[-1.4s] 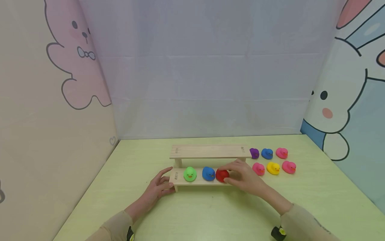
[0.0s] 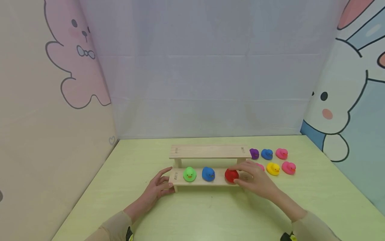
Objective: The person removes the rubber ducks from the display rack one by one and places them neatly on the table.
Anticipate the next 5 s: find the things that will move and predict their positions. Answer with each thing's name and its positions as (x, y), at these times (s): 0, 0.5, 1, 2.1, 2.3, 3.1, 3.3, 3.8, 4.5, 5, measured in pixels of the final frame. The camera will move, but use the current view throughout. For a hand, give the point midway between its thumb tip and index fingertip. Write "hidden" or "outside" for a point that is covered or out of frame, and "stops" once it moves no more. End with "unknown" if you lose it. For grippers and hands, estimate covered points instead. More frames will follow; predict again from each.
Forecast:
red rubber duck: (232, 175) (241, 175) (250, 176) (264, 179) (264, 182) (266, 187) stops
right hand: (230, 175) (241, 175) (251, 177) (265, 181) (265, 183) (265, 188) stops

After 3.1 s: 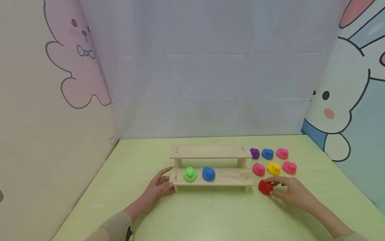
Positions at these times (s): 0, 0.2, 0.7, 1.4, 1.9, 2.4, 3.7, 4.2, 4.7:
right hand: (266, 188) (266, 187) (266, 187) (266, 188) (265, 188) (260, 180) (215, 171) (209, 174) (209, 174)

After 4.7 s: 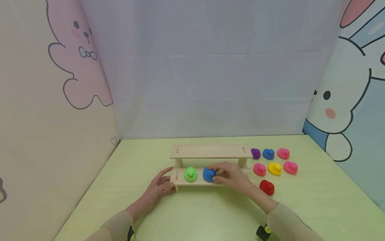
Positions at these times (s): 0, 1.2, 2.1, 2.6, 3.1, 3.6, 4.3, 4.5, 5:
blue rubber duck: (209, 175) (228, 169) (243, 168) (260, 170) (275, 175) (283, 181) (285, 185) stops
right hand: (210, 174) (230, 169) (246, 168) (262, 171) (277, 177) (284, 182) (286, 185) stops

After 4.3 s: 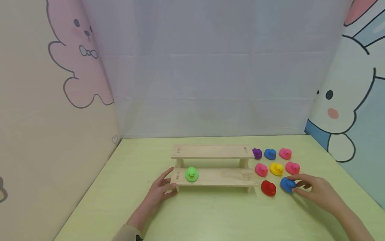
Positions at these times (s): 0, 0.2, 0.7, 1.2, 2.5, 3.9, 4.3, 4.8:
right hand: (289, 186) (289, 187) (288, 188) (288, 188) (286, 187) (235, 163) (222, 162) (209, 164)

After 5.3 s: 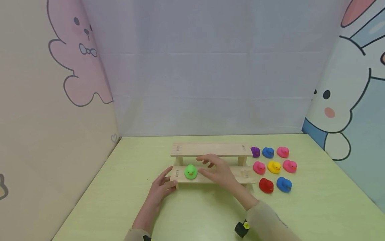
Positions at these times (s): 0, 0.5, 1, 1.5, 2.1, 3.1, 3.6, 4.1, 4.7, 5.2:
green rubber duck: (191, 172) (191, 172) (191, 172) (191, 172) (191, 171) (193, 170) (203, 165) (217, 160) (235, 163) (249, 166)
right hand: (197, 165) (189, 171) (188, 171) (189, 170) (189, 170) (191, 168) (202, 164) (217, 160) (236, 164) (250, 166)

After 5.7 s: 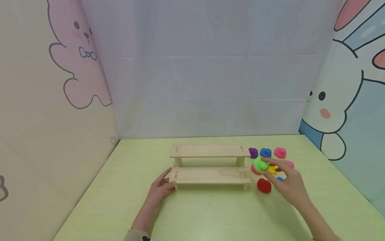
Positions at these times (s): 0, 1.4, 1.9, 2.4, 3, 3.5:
green rubber duck: (261, 165) (293, 169) (299, 173) (299, 180) (298, 182) hidden
right hand: (262, 166) (295, 169) (300, 174) (300, 180) (299, 182) unknown

